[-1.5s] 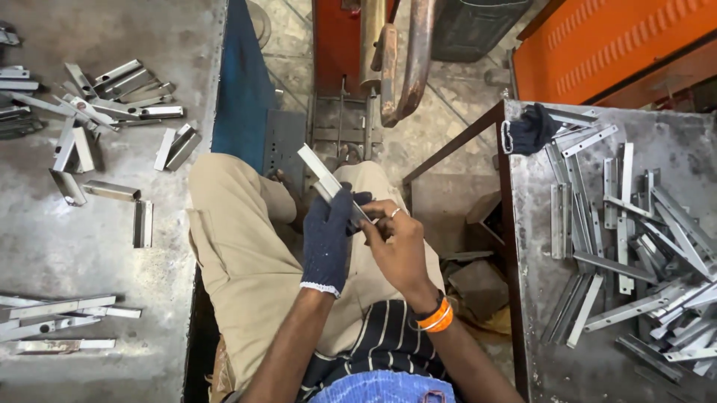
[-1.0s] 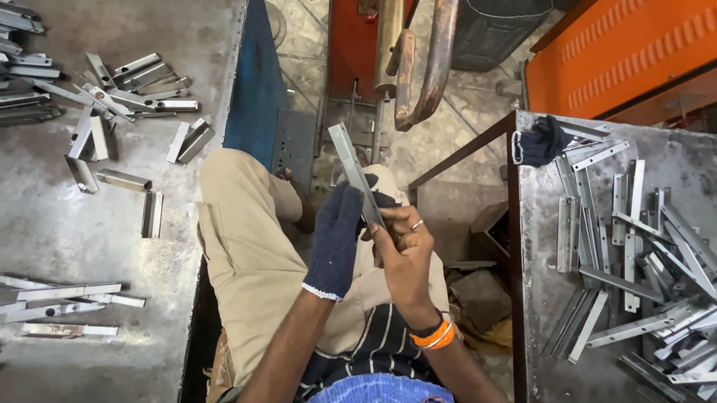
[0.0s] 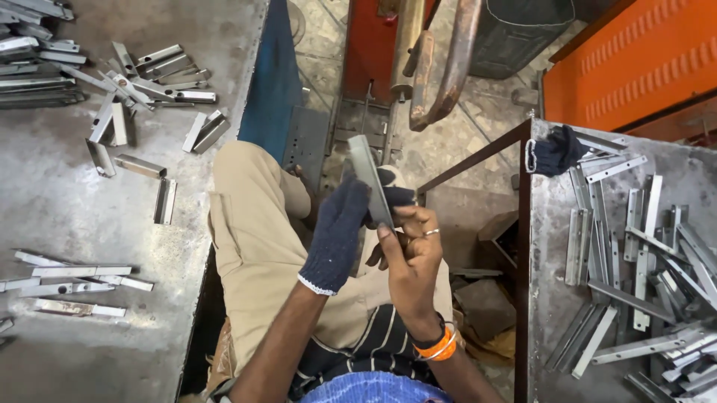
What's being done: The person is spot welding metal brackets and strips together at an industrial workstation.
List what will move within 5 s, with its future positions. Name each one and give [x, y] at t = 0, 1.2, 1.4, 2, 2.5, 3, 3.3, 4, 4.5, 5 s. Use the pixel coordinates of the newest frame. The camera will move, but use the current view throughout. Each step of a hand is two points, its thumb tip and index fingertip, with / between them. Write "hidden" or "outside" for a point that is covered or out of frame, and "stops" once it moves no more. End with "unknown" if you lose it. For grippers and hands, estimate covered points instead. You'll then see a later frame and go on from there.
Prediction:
metal strip with bracket: [371, 185] [394, 185] [394, 185] [399, 186] [394, 183] [392, 184] [427, 162] [438, 156] [442, 90] [441, 114]
left hand: [361, 190]/[377, 189] [382, 203]/[390, 187] [389, 197]/[404, 190] [396, 200]/[409, 191] [387, 189]/[405, 176] [386, 192]/[405, 181] [419, 170]/[442, 169] [429, 140]/[452, 139] [438, 158]/[423, 98] [435, 187]/[423, 132]
right hand: [382, 230]/[395, 218] [396, 225]/[399, 207] [398, 225]/[401, 207] [401, 226]/[404, 208] [399, 227]/[405, 203] [394, 225]/[398, 203] [425, 209]/[433, 190] [424, 208]/[442, 168] [422, 148]/[442, 104] [428, 177]/[446, 138]

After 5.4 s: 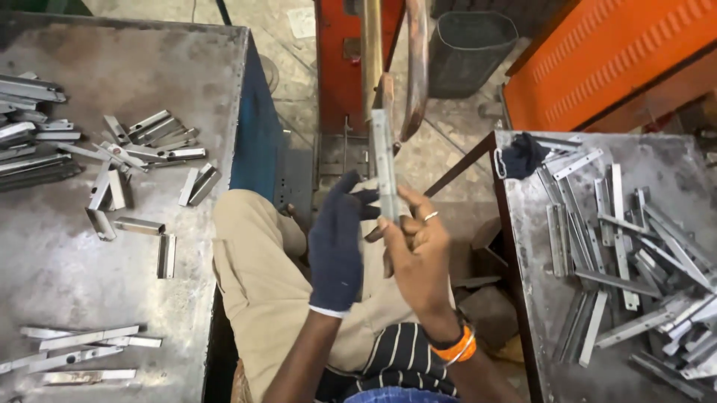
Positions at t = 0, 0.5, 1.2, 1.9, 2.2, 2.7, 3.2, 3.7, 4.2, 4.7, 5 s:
metal strip with bracket: [384, 166] [117, 271] [91, 321] stops
short metal bracket: [162, 255] [162, 255] [162, 255] [160, 270] [298, 244] [370, 221] [396, 234] [386, 236] [347, 228] [330, 207] [340, 203]
long perforated metal strip: [555, 241] [555, 241] [555, 241] [555, 241] [555, 241] [555, 241] [557, 217] [528, 233] [367, 214] [338, 220] [348, 217]
left hand: [351, 200]/[355, 175] [140, 275]/[106, 284] [152, 289]/[148, 300] [168, 273]/[173, 277] [270, 257]/[274, 257] [370, 229]/[371, 210] [387, 224]/[401, 220] [377, 226]/[393, 223] [335, 220]/[349, 215] [331, 220]/[345, 220] [343, 219]/[359, 213]
right hand: [384, 222]/[394, 188] [302, 299]/[295, 277] [315, 289]/[308, 268] [314, 289]/[308, 269] [345, 232]/[342, 208] [402, 228]/[397, 240] [553, 232]/[564, 231] [529, 242]/[537, 239] [380, 245]/[380, 218] [354, 260]/[351, 232] [366, 252]/[366, 234]

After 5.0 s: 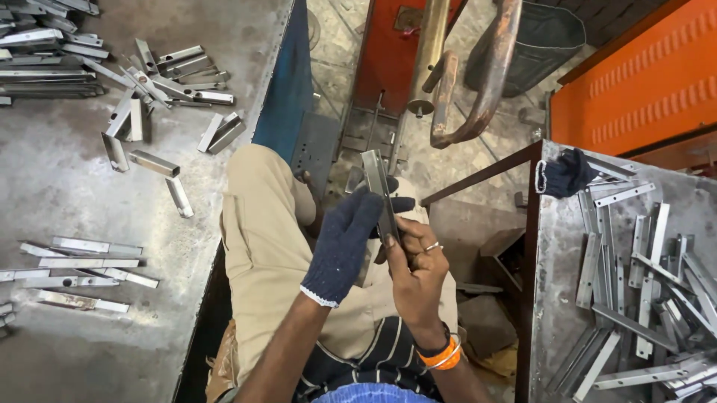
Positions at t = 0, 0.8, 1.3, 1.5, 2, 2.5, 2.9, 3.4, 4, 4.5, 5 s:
short metal bracket: [374, 182] [383, 183] [383, 180] [397, 180] [451, 157] [459, 158] [468, 91] [472, 90] [376, 124] [82, 241] [97, 222]
long perforated metal strip: [381, 199] [388, 200] [390, 199] [401, 197] [454, 180] [459, 187] [463, 121] [467, 115] [379, 148] [94, 243] [112, 226]
short metal bracket: [179, 197] [179, 197] [179, 197] [179, 197] [179, 197] [179, 197] [179, 197] [179, 197] [179, 197] [179, 197] [193, 191]
left hand: [375, 200]/[392, 197] [381, 205]/[395, 189] [381, 195]/[398, 195] [393, 194]/[411, 197] [444, 159]/[471, 173] [457, 157]/[478, 168] [460, 177]/[447, 134] [464, 176]/[458, 126] [366, 173]/[377, 163] [136, 230]/[113, 236] [184, 194]/[178, 201]
right hand: [389, 240]/[393, 221] [398, 241]/[401, 225] [397, 248]/[402, 220] [405, 237]/[411, 223] [451, 214]/[458, 207] [456, 220]/[467, 198] [450, 178]/[469, 141] [455, 171]/[474, 133] [385, 207]/[391, 181] [314, 252]/[314, 237] [346, 243]/[344, 228]

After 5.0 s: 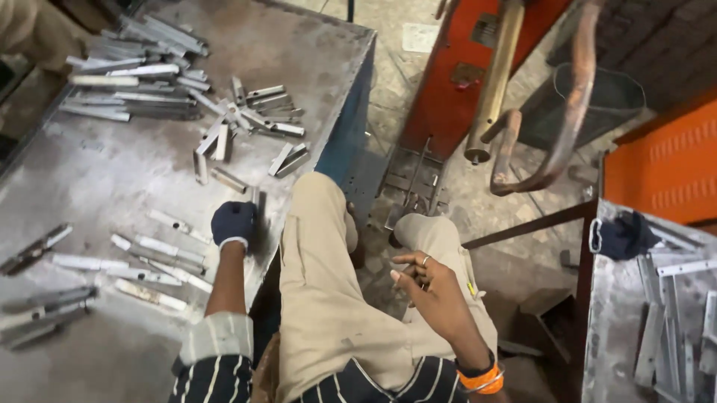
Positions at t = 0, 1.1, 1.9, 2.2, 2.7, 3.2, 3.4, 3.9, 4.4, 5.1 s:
short metal bracket: [255, 204] [468, 266] [472, 267] [454, 254] [462, 228] [474, 231] [476, 231] [476, 232] [477, 229] [490, 214]
long perforated metal strip: [649, 344] [633, 317] [546, 284] [489, 247] [475, 244] [486, 250] [488, 251] [487, 252] [485, 249] [495, 243]
left hand: [248, 206]/[242, 211] [470, 253]/[485, 253] [482, 257]/[487, 251] [459, 243]/[466, 243] [460, 243]/[471, 237] [477, 253]/[484, 252] [482, 254]/[488, 254] [484, 257]/[496, 269] [486, 257]/[502, 251] [507, 242]/[522, 250]
right hand: [395, 275]/[394, 261] [623, 333]/[636, 336] [536, 290]/[539, 282] [483, 283]/[490, 256] [470, 282]/[478, 262] [476, 290]/[485, 277] [479, 289]/[488, 278] [482, 292]/[490, 281] [484, 292]/[492, 281] [499, 292]/[511, 275]

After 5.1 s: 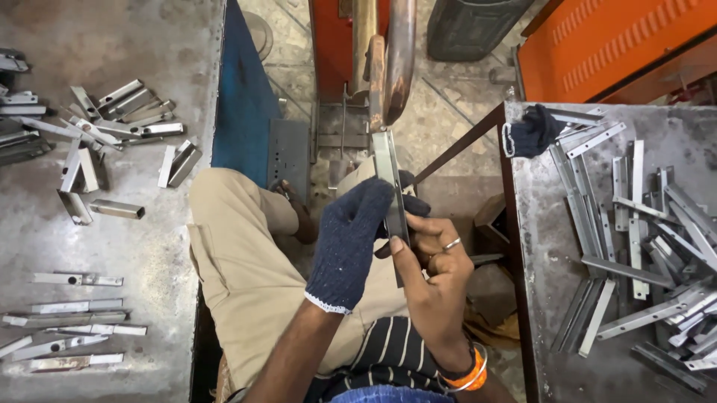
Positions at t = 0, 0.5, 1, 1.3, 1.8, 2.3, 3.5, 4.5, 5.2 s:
short metal bracket: [384, 163] [389, 154] [397, 168] [391, 115] [385, 96] [396, 117] [62, 326] stops
long perforated metal strip: [391, 193] [395, 183] [403, 196] [394, 145] [388, 123] [402, 145] [84, 328] stops
short metal channel bracket: [118, 209] [118, 209] [118, 209] [118, 209] [118, 209] [118, 209] [118, 209] [157, 212] [165, 197]
short metal bracket: [72, 207] [72, 207] [72, 207] [72, 207] [72, 207] [72, 207] [72, 207] hidden [327, 220]
left hand: [383, 192]/[404, 193] [386, 167]/[407, 170] [387, 168]/[410, 167] [376, 174]/[372, 148] [412, 181]/[382, 132] [415, 212]/[394, 170] [151, 215]/[93, 201] [177, 227]/[139, 197] [327, 229]/[327, 184]
right hand: [396, 242]/[403, 221] [399, 213]/[407, 204] [397, 230]/[407, 204] [393, 191]/[409, 158] [394, 168]/[405, 133] [413, 193]/[423, 167] [317, 254]/[314, 240] [324, 260]/[319, 240] [347, 221]/[353, 196]

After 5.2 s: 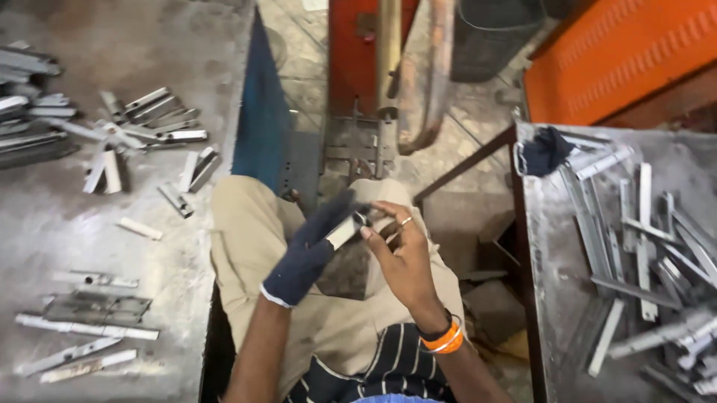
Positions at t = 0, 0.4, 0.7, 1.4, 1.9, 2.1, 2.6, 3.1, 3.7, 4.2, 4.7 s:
short metal bracket: [346, 229] [382, 229] [379, 229] [391, 245] [391, 242] [386, 242] [359, 231] [335, 214] [371, 224] [401, 240] [390, 213]
long perforated metal strip: [587, 224] [587, 224] [587, 224] [587, 224] [572, 222] [561, 231] stops
long perforated metal strip: [599, 222] [599, 222] [599, 222] [599, 222] [599, 222] [596, 202] [429, 212] [376, 215] [451, 220] [480, 193] [418, 201]
left hand: [345, 238]/[345, 193] [381, 229]/[393, 214] [384, 225]/[397, 220] [401, 236]/[414, 232] [400, 234]/[412, 229] [393, 235]/[407, 228] [363, 225]/[373, 214] [336, 215]/[342, 204] [376, 224]/[381, 210] [398, 231]/[413, 221] [389, 209]/[399, 199]
right hand: [364, 231]/[371, 207] [396, 230]/[398, 234] [461, 215]/[460, 218] [586, 241]/[592, 242] [569, 222]/[576, 222] [599, 214]/[603, 216] [426, 242]/[431, 212] [399, 257]/[393, 228] [472, 220]/[486, 201] [441, 215]/[454, 193] [428, 228]/[426, 211]

